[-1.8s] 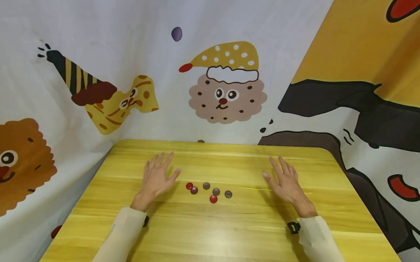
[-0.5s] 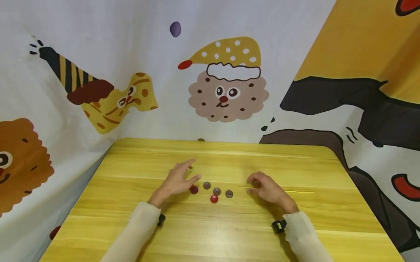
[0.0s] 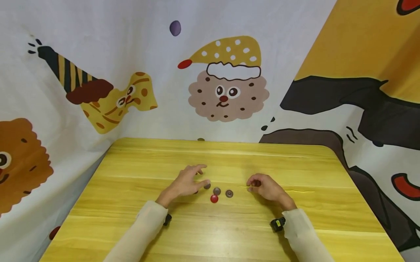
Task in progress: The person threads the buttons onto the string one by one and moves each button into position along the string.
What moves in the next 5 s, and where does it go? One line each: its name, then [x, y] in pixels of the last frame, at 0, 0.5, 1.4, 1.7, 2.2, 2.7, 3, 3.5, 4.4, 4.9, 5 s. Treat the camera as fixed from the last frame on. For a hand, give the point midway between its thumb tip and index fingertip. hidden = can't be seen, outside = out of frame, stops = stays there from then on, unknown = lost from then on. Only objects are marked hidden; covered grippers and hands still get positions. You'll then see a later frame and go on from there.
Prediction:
gray-brown button: [229, 194] [229, 194] [229, 194] [229, 194] [229, 193] [228, 189] [229, 189] [226, 185] [218, 179] [215, 176] [214, 174]
left hand: [209, 175] [219, 183] [233, 197] [233, 198] [232, 197] [231, 193] [232, 192] [228, 188] [221, 181] [217, 177] [216, 175]
right hand: [249, 189] [250, 189] [250, 189] [250, 189] [250, 189] [250, 188] [251, 187] [250, 187] [247, 184] [244, 180] [243, 179]

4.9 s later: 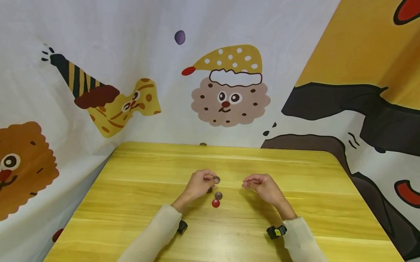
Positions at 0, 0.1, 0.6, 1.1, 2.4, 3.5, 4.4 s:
yellow string: [287, 197] [287, 197] [286, 198] [283, 198] [252, 189] stops
right hand: [245, 184] [245, 183] [244, 182] [240, 181] [234, 182] stops

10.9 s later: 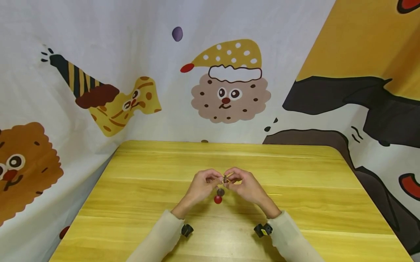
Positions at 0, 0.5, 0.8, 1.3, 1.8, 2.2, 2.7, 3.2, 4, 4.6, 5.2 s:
yellow string: [249, 188] [249, 188] [249, 187] [249, 188] [249, 188] [246, 184] [234, 181] [235, 182] [239, 183] stops
gray-brown button: [226, 179] [227, 181] [227, 182] [231, 181] [234, 181] [236, 182] [240, 182] [243, 183] [246, 186] stops
left hand: [224, 180] [223, 180] [222, 180] [221, 180] [220, 180] [219, 179] [218, 179] [217, 178] stops
right hand: [225, 182] [227, 183] [228, 184] [231, 184] [234, 184] [237, 185] [241, 185] [243, 186] [248, 187] stops

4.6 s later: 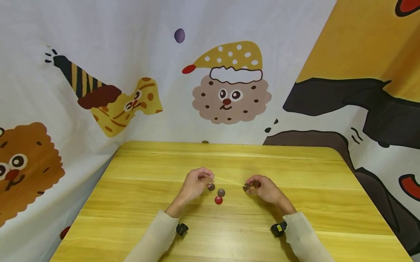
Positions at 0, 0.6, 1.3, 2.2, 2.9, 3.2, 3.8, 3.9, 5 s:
yellow string: [240, 184] [240, 185] [238, 186] [234, 189] [235, 191] [235, 192] [235, 193] [235, 193] [234, 200]
left hand: [214, 178] [215, 179] [219, 180] [222, 180] [223, 180] [224, 181] [222, 184] [222, 185] [219, 200]
right hand: [248, 189] [248, 190] [240, 181] [227, 178] [227, 184] [228, 185] [230, 188] [231, 189] [230, 193]

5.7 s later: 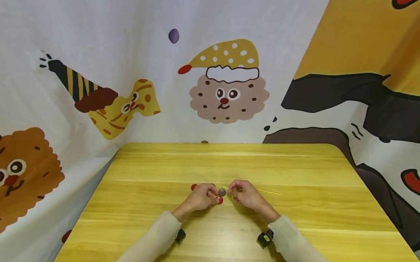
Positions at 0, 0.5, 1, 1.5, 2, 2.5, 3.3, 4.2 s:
yellow string: [234, 199] [233, 199] [233, 200] [234, 200] [237, 197] [240, 194] stops
red button: [219, 200] [219, 200] [219, 201] [219, 201] [218, 200] [217, 194] [215, 185] [218, 181]
left hand: [220, 200] [220, 201] [219, 201] [219, 202] [218, 201] [217, 195] [216, 185] [219, 181]
right hand: [230, 193] [229, 193] [229, 194] [230, 194] [231, 189] [234, 185] stops

